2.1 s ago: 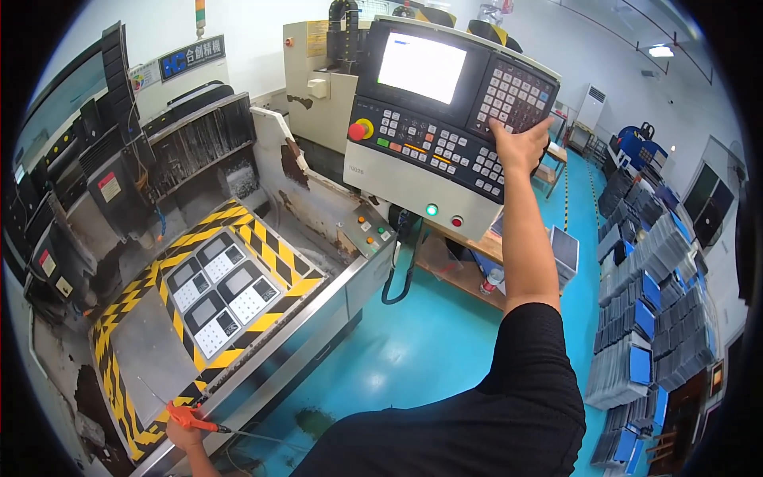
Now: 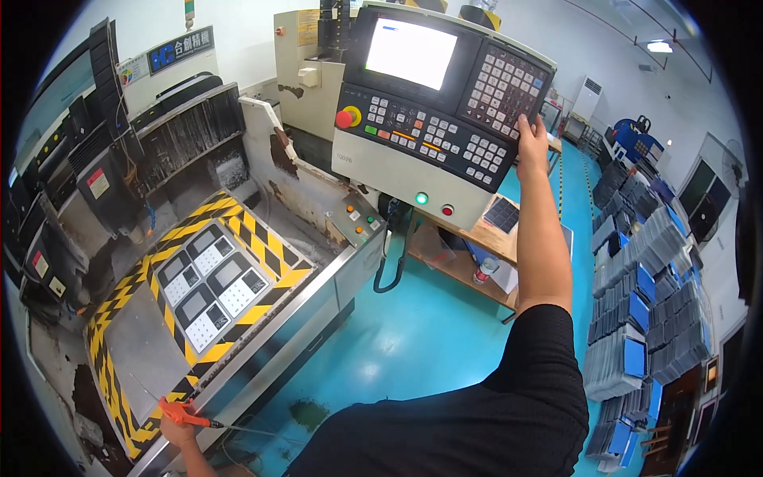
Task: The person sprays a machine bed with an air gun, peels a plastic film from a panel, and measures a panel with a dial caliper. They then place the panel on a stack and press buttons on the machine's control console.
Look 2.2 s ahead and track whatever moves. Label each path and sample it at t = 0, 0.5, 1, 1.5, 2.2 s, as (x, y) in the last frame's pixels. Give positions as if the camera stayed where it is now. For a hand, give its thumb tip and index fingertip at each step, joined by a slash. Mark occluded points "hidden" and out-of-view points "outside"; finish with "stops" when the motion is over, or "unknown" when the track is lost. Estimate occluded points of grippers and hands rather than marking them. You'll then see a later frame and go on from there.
orange air gun: (179, 414) (180, 414) (180, 413) (186, 399) (273, 372)
left hand: (181, 409)/(171, 404) (183, 409)/(176, 409) (184, 408)/(178, 409) (204, 411)/(196, 399) (289, 380)/(278, 361)
right hand: (523, 114)/(533, 114) (522, 115)/(531, 112) (518, 135)/(526, 125) (443, 236)/(451, 229) (300, 373)/(282, 345)

